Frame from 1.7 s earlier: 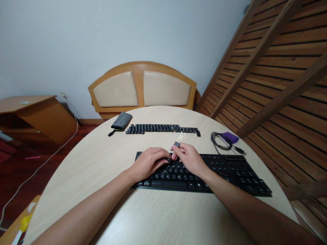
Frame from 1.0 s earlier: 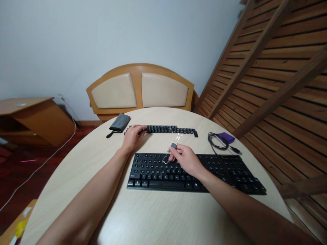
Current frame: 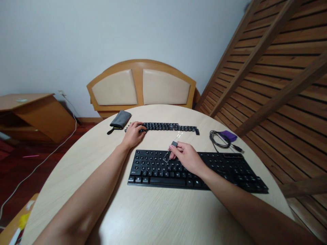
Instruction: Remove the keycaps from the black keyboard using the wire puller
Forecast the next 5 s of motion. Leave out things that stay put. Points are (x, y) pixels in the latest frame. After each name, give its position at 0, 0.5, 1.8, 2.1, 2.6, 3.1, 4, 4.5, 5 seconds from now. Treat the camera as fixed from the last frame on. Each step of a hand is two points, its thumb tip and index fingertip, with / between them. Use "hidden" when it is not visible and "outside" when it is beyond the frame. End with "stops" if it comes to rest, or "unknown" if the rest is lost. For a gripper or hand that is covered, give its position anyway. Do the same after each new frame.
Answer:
wire keycap puller: (174, 144) (174, 145) (171, 156) (170, 159) (173, 152) (183, 138) stops
black keycap: hidden hidden hidden hidden (171, 166) (172, 149) stops
left hand: (145, 132)/(146, 130) (144, 133)/(146, 130) (159, 159)/(164, 154) (159, 159)/(164, 155) (158, 160)/(164, 154) (174, 152)/(171, 150) (173, 149)/(174, 148) (172, 150)/(177, 146) (173, 151)/(177, 148)
right hand: (169, 146)/(171, 154) (169, 146)/(171, 154) (167, 160)/(172, 167) (167, 164)/(169, 169) (169, 156)/(169, 163) (177, 138)/(175, 143) stops

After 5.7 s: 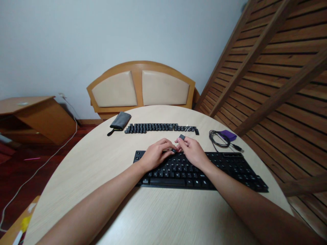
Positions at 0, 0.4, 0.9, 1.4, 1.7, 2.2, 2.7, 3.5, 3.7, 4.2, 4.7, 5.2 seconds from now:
wire keycap puller: (182, 137) (181, 138) (182, 138) (181, 139) (181, 139) (180, 139) (180, 139) (176, 141) (176, 141) (173, 148) (157, 145) (160, 152)
black keycap: (174, 150) (174, 150) (175, 151) (150, 126) (146, 131) stops
left hand: (174, 153)/(177, 151) (173, 153)/(178, 151) (174, 154)/(179, 153) (153, 128)/(153, 125) (149, 132)/(150, 130) (147, 134)/(149, 131) (147, 132)/(148, 131) (167, 138)/(170, 138) (173, 146)/(177, 147) (175, 147)/(173, 151) (161, 144)/(157, 147) (161, 154)/(161, 156)
right hand: (176, 138)/(174, 143) (175, 139)/(175, 144) (176, 139)/(175, 143) (176, 141)/(175, 144) (176, 141)/(175, 145) (175, 141)/(174, 145) (174, 141)/(174, 146) (172, 143)/(173, 150) (172, 143)/(177, 153) (169, 152)/(176, 159) (169, 192)/(161, 153) (164, 190)/(160, 155)

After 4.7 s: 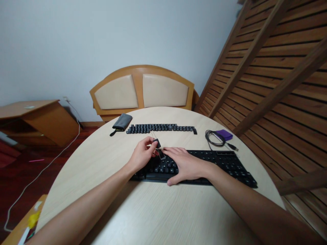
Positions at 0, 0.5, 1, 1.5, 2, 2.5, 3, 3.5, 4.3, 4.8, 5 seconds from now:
wire keycap puller: (157, 144) (159, 150) (163, 155) (160, 151) (162, 154) (159, 150) (151, 143) (144, 141) stops
black keycap: hidden hidden hidden hidden hidden (166, 163) (160, 153) (150, 146) (152, 131) stops
left hand: (161, 142)/(157, 145) (161, 151)/(161, 153) (164, 158)/(161, 162) (162, 153)/(160, 157) (163, 158)/(163, 162) (163, 152)/(159, 155) (154, 143)/(152, 148) (146, 140)/(145, 145) (149, 140)/(147, 145) stops
right hand: (168, 186)/(160, 151) (163, 184)/(160, 153) (163, 177)/(161, 155) (172, 168)/(167, 162) (169, 169)/(168, 164) (168, 167)/(167, 164) (162, 157)/(160, 150) (151, 147)/(150, 147) (153, 132)/(151, 130) stops

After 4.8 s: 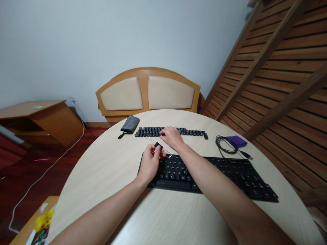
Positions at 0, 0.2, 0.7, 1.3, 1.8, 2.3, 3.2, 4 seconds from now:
wire keycap puller: (158, 146) (158, 145) (159, 146) (159, 146) (164, 148) (168, 152) (163, 154) (163, 153)
black keyboard: (204, 175) (204, 175) (204, 175) (204, 175) (204, 175) (204, 175) (197, 177) (196, 178)
left hand: (162, 145)/(159, 150) (162, 145)/(159, 150) (162, 145)/(159, 150) (162, 145)/(159, 150) (168, 148)/(165, 152) (171, 153)/(167, 158) (167, 154)/(162, 160) (166, 154)/(162, 159)
right hand: (161, 136)/(160, 134) (161, 136)/(160, 134) (160, 136)/(160, 134) (160, 137)/(160, 134) (169, 135)/(169, 134) (214, 147)/(215, 145) (214, 148)/(208, 147) (216, 148)/(213, 144)

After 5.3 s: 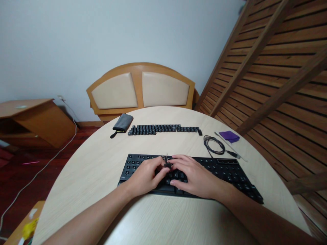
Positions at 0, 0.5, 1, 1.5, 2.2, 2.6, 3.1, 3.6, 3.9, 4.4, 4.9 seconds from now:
wire keycap puller: (167, 165) (166, 159) (166, 158) (163, 156) (163, 156) (163, 155) (160, 152) stops
black keycap: hidden (167, 178) (170, 174) (171, 168) (169, 170) (170, 171) (172, 168) (166, 128) (158, 132) stops
left hand: (168, 168)/(164, 173) (167, 161)/(163, 167) (167, 161)/(164, 166) (166, 160)/(166, 164) (166, 161)/(164, 166) (167, 160)/(164, 166) (163, 156)/(161, 161) stops
right hand: (172, 182)/(170, 172) (172, 176)/(171, 174) (173, 177)/(171, 172) (174, 172)/(171, 164) (172, 173)/(169, 170) (171, 176)/(169, 170) (172, 170)/(171, 166) (165, 130)/(164, 127) (159, 133)/(158, 131) stops

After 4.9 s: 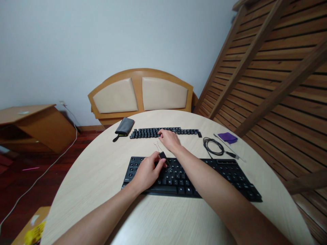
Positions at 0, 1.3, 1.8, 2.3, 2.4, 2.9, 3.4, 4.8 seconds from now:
wire keycap puller: (162, 156) (170, 162) (169, 163) (170, 163) stops
left hand: (165, 159)/(164, 164) (171, 166)/(170, 170) (172, 167)/(172, 171) (172, 167)/(174, 171) (173, 167)/(174, 171) (173, 168)/(174, 172) stops
right hand: (161, 137)/(159, 134) (180, 185)/(174, 166) (181, 184)/(177, 173) (181, 180)/(178, 175) (182, 179)/(178, 175) unknown

